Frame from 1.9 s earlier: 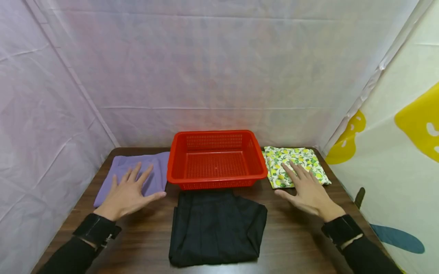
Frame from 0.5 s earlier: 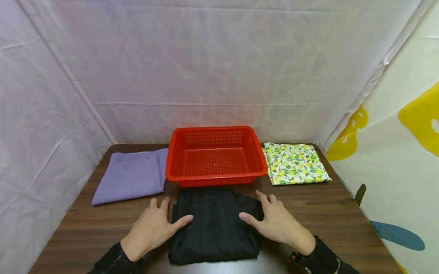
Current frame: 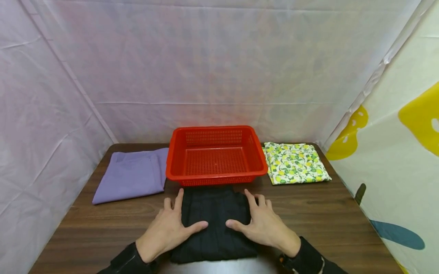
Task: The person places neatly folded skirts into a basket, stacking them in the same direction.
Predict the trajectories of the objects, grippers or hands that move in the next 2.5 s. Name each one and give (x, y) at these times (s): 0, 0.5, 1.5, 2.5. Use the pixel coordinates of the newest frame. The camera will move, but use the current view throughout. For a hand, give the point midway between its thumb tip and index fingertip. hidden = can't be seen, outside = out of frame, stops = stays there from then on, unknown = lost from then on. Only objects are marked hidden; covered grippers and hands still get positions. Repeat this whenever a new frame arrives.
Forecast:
folded black skirt: (215, 225) (215, 225) (222, 222) (222, 168)
left hand: (192, 204) (200, 208) (211, 205) (203, 156)
right hand: (235, 205) (226, 208) (230, 205) (232, 152)

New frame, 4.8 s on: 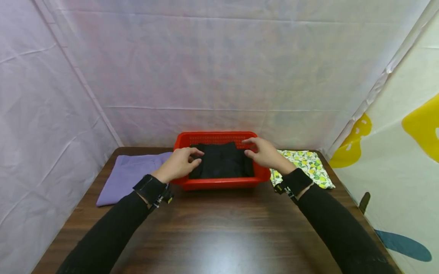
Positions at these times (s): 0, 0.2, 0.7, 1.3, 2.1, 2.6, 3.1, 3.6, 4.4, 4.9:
folded lemon-print skirt: (302, 168) (302, 168) (302, 168) (298, 170) (299, 181) (297, 192) (294, 205) (294, 215) (270, 223) (249, 224)
left hand: (202, 158) (203, 162) (208, 173) (223, 183) (241, 193) (257, 205) (269, 214) (271, 214) (250, 219) (229, 218)
right hand: (241, 148) (250, 148) (273, 157) (283, 173) (283, 184) (283, 192) (284, 205) (283, 212) (260, 218) (241, 223)

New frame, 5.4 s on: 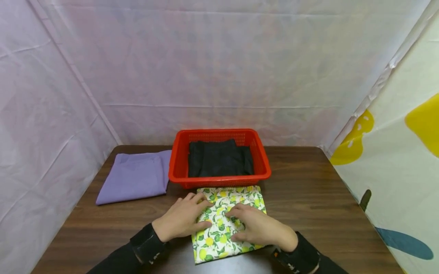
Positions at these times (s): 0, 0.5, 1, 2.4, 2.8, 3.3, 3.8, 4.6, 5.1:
folded lemon-print skirt: (230, 223) (226, 222) (225, 222) (224, 222) (224, 222) (224, 222) (225, 221) (227, 218) (229, 208)
left hand: (211, 215) (206, 213) (196, 208) (196, 213) (200, 211) (207, 212) (210, 211) (211, 203) (211, 193)
right hand: (226, 229) (230, 220) (244, 208) (248, 207) (242, 210) (239, 206) (240, 205) (246, 195) (249, 182)

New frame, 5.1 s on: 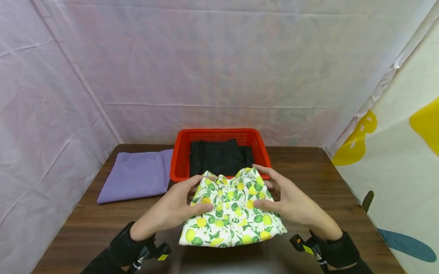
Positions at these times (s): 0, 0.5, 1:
folded lemon-print skirt: (231, 209) (232, 185) (229, 164)
left hand: (213, 193) (212, 174) (207, 152)
right hand: (251, 183) (253, 167) (250, 147)

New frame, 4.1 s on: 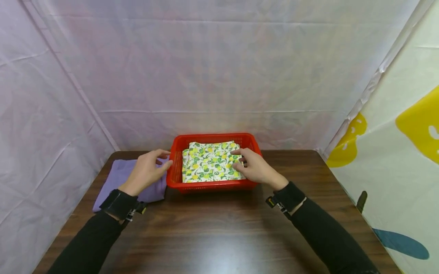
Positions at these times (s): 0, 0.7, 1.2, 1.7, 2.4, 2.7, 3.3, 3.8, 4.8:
folded purple skirt: (130, 181) (130, 181) (134, 181) (133, 191) (134, 210) (138, 216) (148, 226) (171, 232) (209, 229)
left hand: (170, 157) (141, 174) (137, 185) (135, 197) (133, 216) (136, 221) (147, 228) (164, 232) (200, 236)
right hand: (229, 160) (212, 166) (196, 172) (182, 182) (165, 210) (166, 222) (173, 222) (191, 226) (226, 219)

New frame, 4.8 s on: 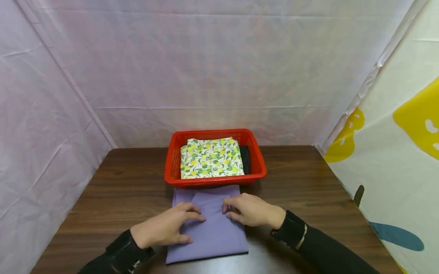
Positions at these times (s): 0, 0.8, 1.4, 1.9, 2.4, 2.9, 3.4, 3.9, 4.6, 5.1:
folded purple skirt: (207, 224) (217, 221) (217, 221) (217, 221) (217, 221) (217, 222) (217, 224) (219, 222) (221, 221) (223, 221)
left hand: (199, 231) (210, 225) (200, 217) (184, 212) (188, 213) (192, 216) (195, 222) (199, 218) (196, 208) (195, 209)
right hand: (224, 215) (238, 207) (243, 200) (248, 204) (244, 206) (233, 211) (231, 212) (232, 209) (234, 199) (236, 200)

